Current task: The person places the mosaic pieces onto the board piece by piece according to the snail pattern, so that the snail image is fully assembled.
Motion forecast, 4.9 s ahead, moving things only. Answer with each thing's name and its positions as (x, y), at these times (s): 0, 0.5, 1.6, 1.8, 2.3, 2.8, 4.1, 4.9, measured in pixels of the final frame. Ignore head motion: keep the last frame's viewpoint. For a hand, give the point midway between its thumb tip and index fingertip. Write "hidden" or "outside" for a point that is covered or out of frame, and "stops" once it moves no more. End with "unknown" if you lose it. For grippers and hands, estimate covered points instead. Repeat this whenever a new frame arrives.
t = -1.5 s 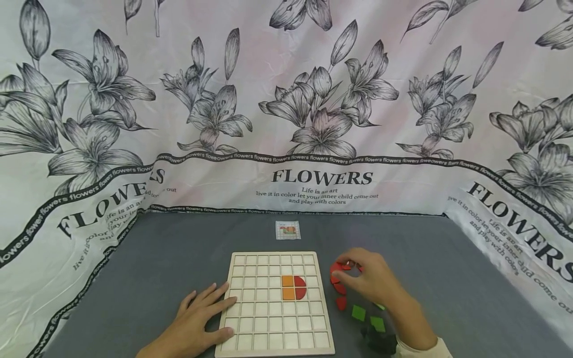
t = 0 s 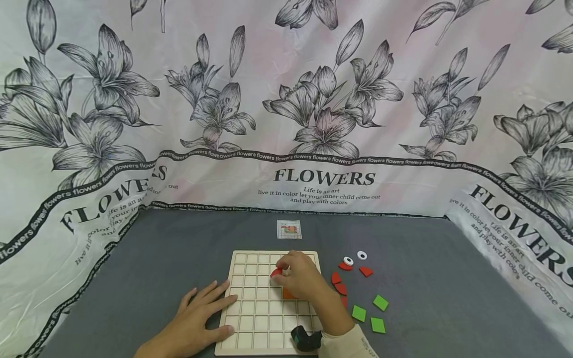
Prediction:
right hand: (278, 272) (278, 279) (290, 256) (306, 250) (336, 264) (340, 286) (339, 302) (337, 300)

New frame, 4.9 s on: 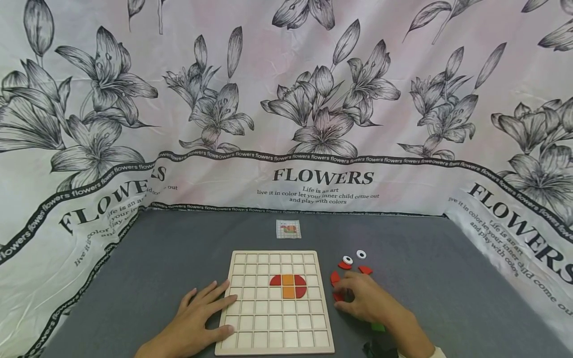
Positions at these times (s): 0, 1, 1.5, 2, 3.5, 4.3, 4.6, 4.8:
red quarter-circle tile: (338, 296) (337, 297) (336, 298) (323, 284) (275, 288) stops
right hand: (337, 299) (338, 299) (339, 300) (326, 287) (280, 290) stops

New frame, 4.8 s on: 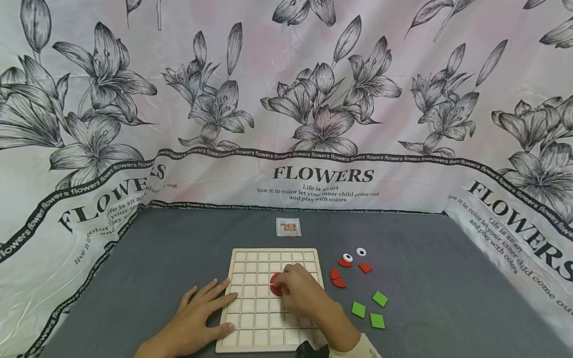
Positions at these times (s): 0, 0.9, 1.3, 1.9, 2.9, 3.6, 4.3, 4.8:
red quarter-circle tile: (365, 267) (365, 267) (365, 267) (365, 267) (362, 260) (327, 272) (306, 294) (303, 300)
right hand: (285, 287) (319, 256) (354, 246) (368, 256) (360, 261) (324, 272) (305, 295) (300, 303)

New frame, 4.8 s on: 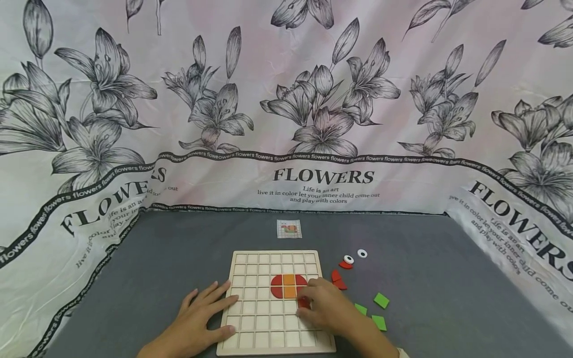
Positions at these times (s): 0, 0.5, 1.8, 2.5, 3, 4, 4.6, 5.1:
green square tile: (381, 300) (381, 300) (381, 300) (382, 300) (374, 284) (308, 282) (294, 293) (291, 305)
right hand: (301, 305) (301, 305) (382, 282) (382, 298) (374, 285) (311, 282) (296, 295) (294, 304)

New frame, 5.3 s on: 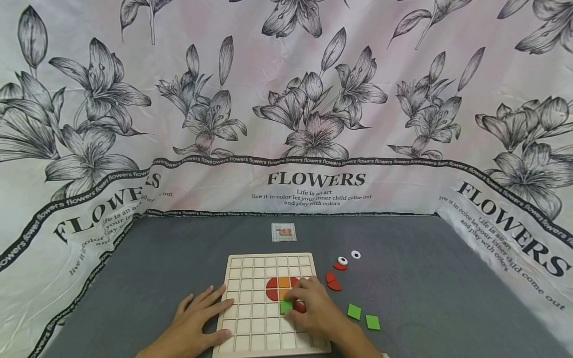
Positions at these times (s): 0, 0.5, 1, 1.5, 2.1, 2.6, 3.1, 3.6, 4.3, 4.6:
green square tile: (372, 322) (372, 322) (372, 322) (372, 322) (372, 322) (372, 322) (371, 316) (359, 301) (327, 286) (309, 284)
right hand: (289, 306) (288, 308) (300, 290) (351, 279) (371, 296) (370, 312) (371, 316) (358, 301) (328, 287) (309, 285)

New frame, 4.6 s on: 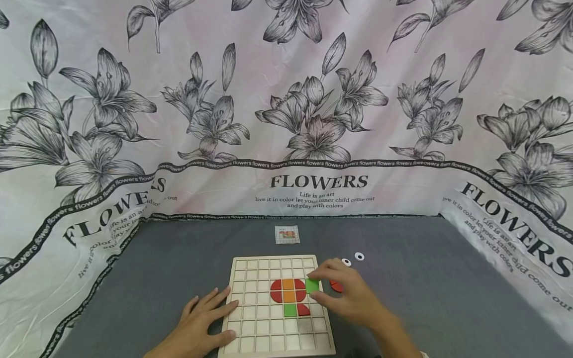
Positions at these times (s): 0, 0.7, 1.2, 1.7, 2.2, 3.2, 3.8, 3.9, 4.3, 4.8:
green square tile: (312, 285) (280, 298) (277, 310) stops
right hand: (313, 287) (281, 298) (278, 307) (279, 309) (282, 298) (346, 255) (350, 266) (349, 267) (344, 269) (343, 267)

